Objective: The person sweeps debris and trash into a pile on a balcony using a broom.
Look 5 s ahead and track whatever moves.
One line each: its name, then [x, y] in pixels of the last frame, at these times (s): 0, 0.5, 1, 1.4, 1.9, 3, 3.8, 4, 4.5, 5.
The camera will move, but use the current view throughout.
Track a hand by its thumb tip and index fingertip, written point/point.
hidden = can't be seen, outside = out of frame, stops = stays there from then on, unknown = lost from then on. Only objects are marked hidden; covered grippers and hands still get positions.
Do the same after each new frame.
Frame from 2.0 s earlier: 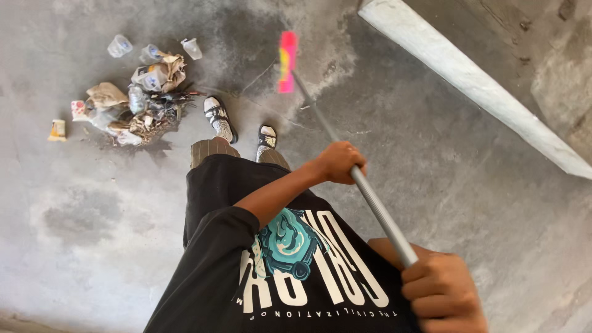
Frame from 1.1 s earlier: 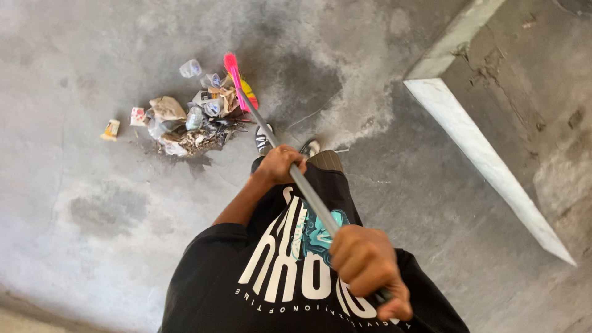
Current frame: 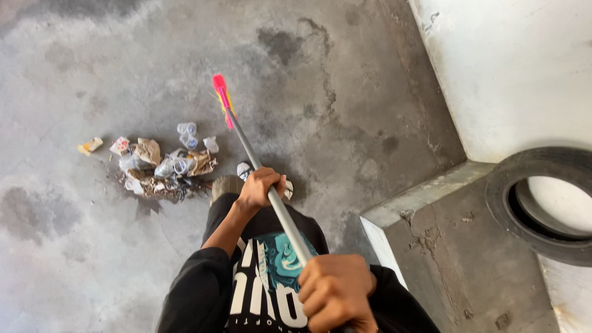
pink and yellow broom with gray handle: [252, 155] [198, 37] [146, 34] outside outside [149, 166] [58, 111] [54, 134] [64, 152] outside
pile of crumpled paper, plastic and debris: [165, 169] [165, 169] [165, 169] [165, 169] [98, 94] [113, 208] [99, 220] [99, 220] [97, 223] [107, 235]
clear plastic cup: [211, 144] [211, 144] [211, 144] [211, 144] [211, 144] [150, 240] [237, 267] stops
left hand: [286, 180]/[276, 189] [253, 75]/[248, 82] [221, 54]/[219, 51] outside outside [191, 123]/[188, 122] [94, 41]/[110, 53] [97, 85]/[111, 94] [120, 117]/[122, 118] outside/[21, 1]
right hand: outside/[340, 311] [254, 91]/[265, 101] outside outside outside [100, 9]/[137, 27] outside outside outside outside

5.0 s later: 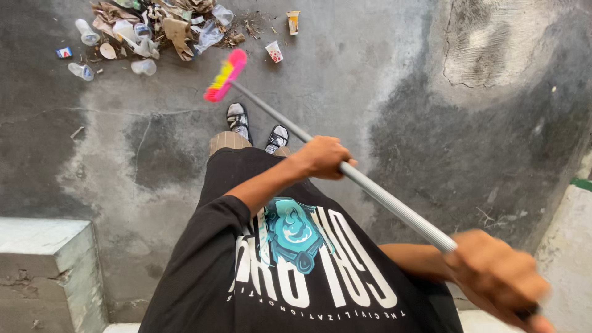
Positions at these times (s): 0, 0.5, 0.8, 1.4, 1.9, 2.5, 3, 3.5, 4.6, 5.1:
pink and yellow broom with gray handle: [298, 131] [302, 69] [203, 37] [255, 18] outside outside outside outside outside outside
pile of crumpled paper, plastic and debris: [157, 28] [157, 28] [128, 2] [135, 8] [135, 8] [135, 8] [135, 8] outside outside outside
yellow paper cup: [293, 22] [293, 22] outside outside stops
white cup with red print: [274, 52] [274, 52] outside outside stops
left hand: [352, 164]/[338, 169] [348, 106]/[339, 110] [265, 80]/[259, 87] [338, 86]/[324, 97] outside outside outside outside outside outside
right hand: [557, 325]/[502, 296] [386, 193]/[377, 186] [308, 124]/[307, 128] [369, 158]/[424, 206] outside outside outside outside outside outside

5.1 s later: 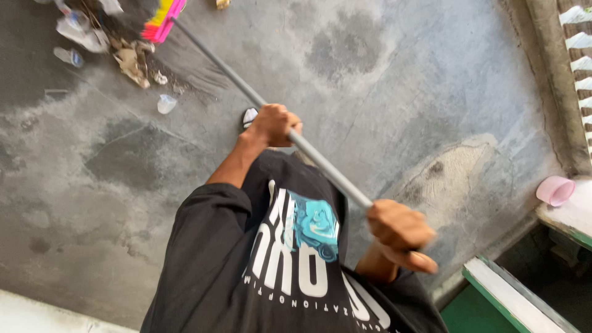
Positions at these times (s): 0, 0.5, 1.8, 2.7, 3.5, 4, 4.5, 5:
pink and yellow broom with gray handle: [253, 97] [274, 121] [341, 24] outside outside [175, 97] [131, 70] outside
pile of crumpled paper, plastic and debris: [113, 32] [106, 40] [106, 40] [106, 40] outside outside stops
clear plastic cup: [166, 104] [166, 104] [166, 104] [166, 104] [166, 104] [166, 104] [166, 104] outside
left hand: [294, 127]/[289, 133] [324, 147]/[313, 147] [353, 58]/[349, 61] [421, 24]/[401, 35] outside [194, 94]/[200, 105] [166, 19]/[171, 31] outside
right hand: [424, 261]/[395, 250] [437, 282]/[409, 256] [561, 51]/[515, 63] outside outside outside outside unknown

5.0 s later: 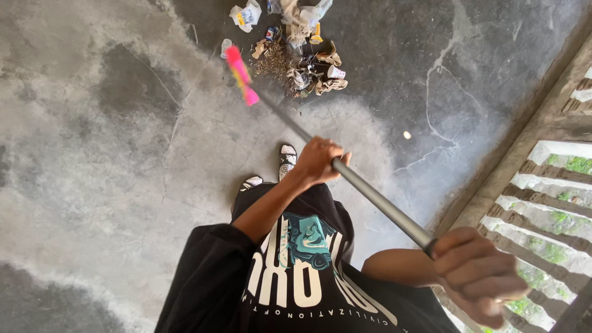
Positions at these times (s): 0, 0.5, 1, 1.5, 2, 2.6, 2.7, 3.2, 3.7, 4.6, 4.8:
pink and yellow broom with gray handle: [302, 133] [308, 139] [322, 117] [245, 135] [234, 43] [281, 17] [265, 28] outside [254, 38] [311, 19] [324, 60]
pile of crumpled paper, plastic and debris: [296, 46] [296, 46] [296, 46] [296, 46] [296, 46] [296, 46] [296, 46] [303, 3] [323, 11] stops
clear plastic cup: [226, 48] [282, 74] stops
left hand: [347, 156]/[337, 167] [335, 150]/[335, 148] [360, 130]/[356, 136] [247, 144]/[243, 140] [276, 74]/[273, 75] [331, 72]/[322, 70] [315, 77]/[305, 77] [311, 51]/[305, 58] [306, 86]/[292, 84] [351, 75]/[338, 86] [364, 102]/[349, 112]
right hand: [500, 317]/[478, 289] [435, 163]/[431, 168] [523, 214]/[500, 205] [338, 91]/[322, 131] [347, 53]/[339, 80] [466, 85]/[451, 77] [415, 66]/[413, 52] [287, 88]/[312, 88] [416, 59]/[420, 62] [421, 151]/[411, 140] [519, 170]/[479, 167]

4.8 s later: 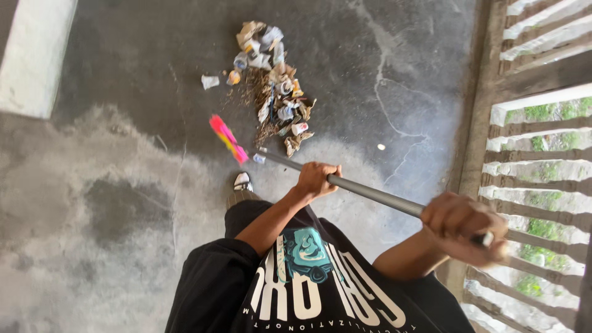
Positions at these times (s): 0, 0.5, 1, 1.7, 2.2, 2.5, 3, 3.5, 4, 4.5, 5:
pink and yellow broom with gray handle: [296, 166] [322, 163] [384, 237] [330, 134] [347, 133] [334, 102] [392, 98] [352, 120] [368, 55] [351, 41] outside
pile of crumpled paper, plastic and debris: [275, 85] [292, 83] [327, 99] [321, 57] outside outside [330, 20] [287, 39] [287, 39] [287, 39] outside
white cup with red print: [300, 129] [300, 129] [300, 129] [338, 66] hidden hidden hidden hidden hidden hidden outside
clear plastic cup: [259, 157] [304, 119] [337, 130] hidden hidden hidden hidden hidden hidden hidden hidden
left hand: [340, 170]/[330, 182] [337, 169]/[327, 177] [395, 276]/[389, 270] [323, 178]/[320, 171] [361, 190]/[347, 182] [331, 155]/[331, 154] [408, 127]/[401, 133] [328, 132]/[325, 135] [354, 69]/[351, 72] [382, 52]/[380, 53] [391, 11]/[389, 21]
right hand: [491, 245]/[460, 244] [385, 285]/[397, 282] outside [382, 247]/[379, 243] [478, 250]/[441, 241] [401, 164]/[382, 168] [555, 206]/[517, 204] [438, 69]/[424, 82] [462, 43]/[467, 58] outside outside

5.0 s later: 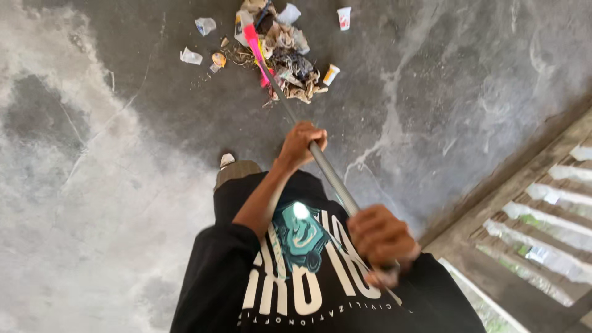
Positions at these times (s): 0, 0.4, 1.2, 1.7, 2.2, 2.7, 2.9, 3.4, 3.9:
pink and yellow broom with gray handle: [292, 117] [238, 111] [205, 9] [185, 21] outside outside [242, 1] [238, 94] [287, 215]
pile of crumpled paper, plastic and debris: [282, 54] [271, 34] outside outside outside [295, 30] stops
left hand: [326, 135]/[317, 143] [289, 118]/[287, 117] [277, 63]/[276, 60] [250, 74]/[250, 72] [269, 74]/[263, 75] [246, 53]/[244, 53] [278, 80]/[273, 81] [275, 138]/[260, 136] [280, 238]/[278, 226]
right hand: [370, 276]/[375, 259] [462, 140]/[416, 151] [301, 74]/[316, 101] [344, 107]/[322, 124] [199, 129]/[220, 143] [274, 54]/[262, 78] [272, 95]/[271, 120] [308, 293]/[291, 252] outside

